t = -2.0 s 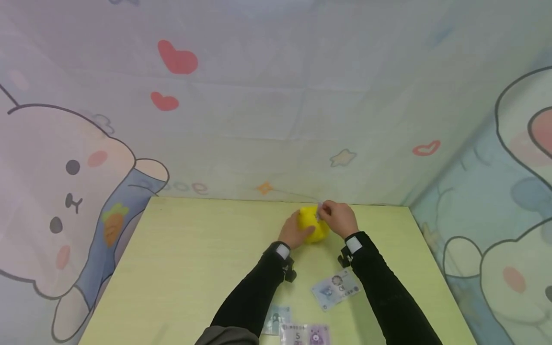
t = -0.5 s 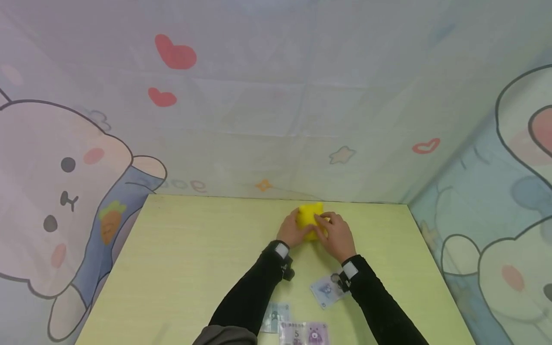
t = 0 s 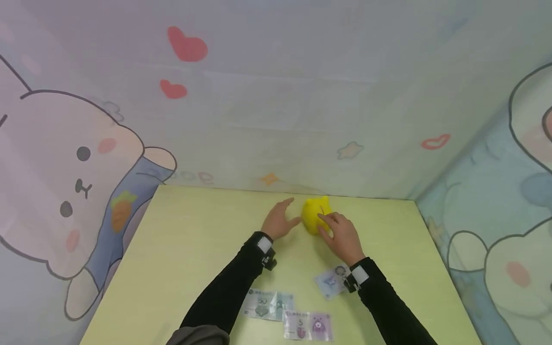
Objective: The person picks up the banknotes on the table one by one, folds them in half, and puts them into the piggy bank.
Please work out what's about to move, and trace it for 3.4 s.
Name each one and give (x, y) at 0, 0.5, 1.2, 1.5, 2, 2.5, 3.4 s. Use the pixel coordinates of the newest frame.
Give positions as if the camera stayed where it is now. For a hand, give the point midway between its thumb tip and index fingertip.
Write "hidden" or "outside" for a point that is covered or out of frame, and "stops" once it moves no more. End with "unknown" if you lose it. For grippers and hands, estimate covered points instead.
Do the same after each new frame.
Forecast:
pale green banknote: (268, 306) (268, 306) (268, 306) (268, 306) (269, 309) (268, 308) (260, 281)
left hand: (302, 206) (268, 235) (259, 279) (258, 282) (258, 284) (256, 282) (265, 259)
right hand: (322, 218) (313, 237) (311, 255) (310, 260) (308, 265) (308, 268) (301, 258)

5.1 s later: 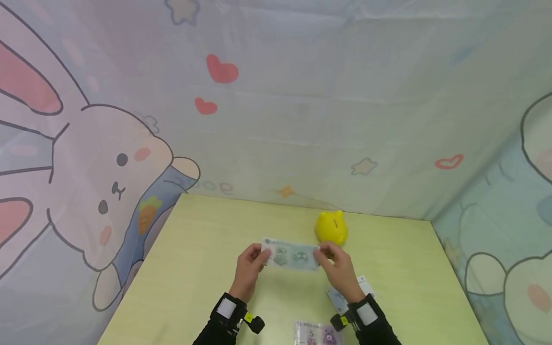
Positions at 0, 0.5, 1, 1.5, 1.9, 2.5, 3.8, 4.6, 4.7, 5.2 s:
pale green banknote: (291, 255) (294, 253) (298, 251) (300, 250) (300, 249) (295, 241) (299, 244) (296, 251) stops
left hand: (279, 244) (280, 240) (284, 238) (290, 243) (297, 244) (303, 243) (302, 240) (301, 238) (300, 239) (294, 235)
right hand: (319, 245) (321, 244) (323, 243) (321, 245) (315, 242) (310, 239) stops

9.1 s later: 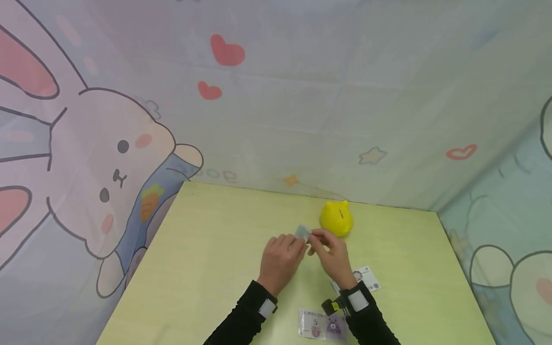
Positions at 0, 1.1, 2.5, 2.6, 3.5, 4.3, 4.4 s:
pale green banknote: (303, 234) (300, 243) (303, 241) (302, 242) (299, 245) (303, 241) (303, 241)
left hand: (310, 239) (304, 227) (303, 241) (302, 241) (299, 240) (303, 242) (303, 243)

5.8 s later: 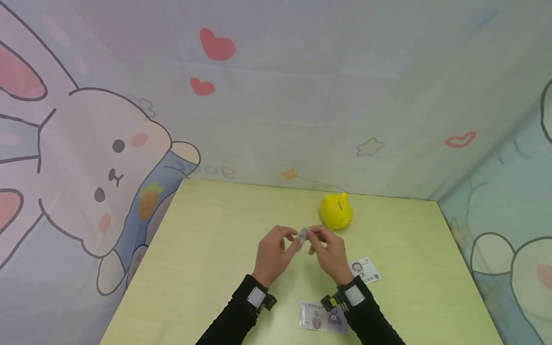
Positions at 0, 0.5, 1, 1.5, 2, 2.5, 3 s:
pale green banknote: (302, 238) (300, 241) (300, 238) (302, 235) (304, 234) (307, 236) (322, 230)
left hand: (305, 232) (304, 230) (304, 230) (303, 232) (303, 234) (306, 235) (319, 227)
right hand: (311, 228) (309, 231) (309, 229) (311, 227) (314, 226) (315, 229) (331, 225)

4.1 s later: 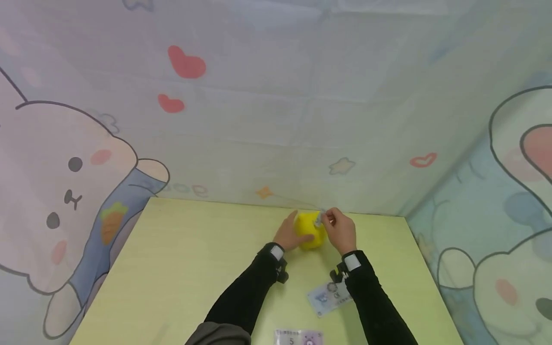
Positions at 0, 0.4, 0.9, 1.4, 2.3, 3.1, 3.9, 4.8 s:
left hand: (310, 218) (312, 220) (311, 221) (311, 221) (312, 221) (306, 220) (281, 244) (268, 287)
right hand: (327, 213) (326, 213) (325, 212) (321, 218) (318, 222) (321, 225) (309, 268) (313, 326)

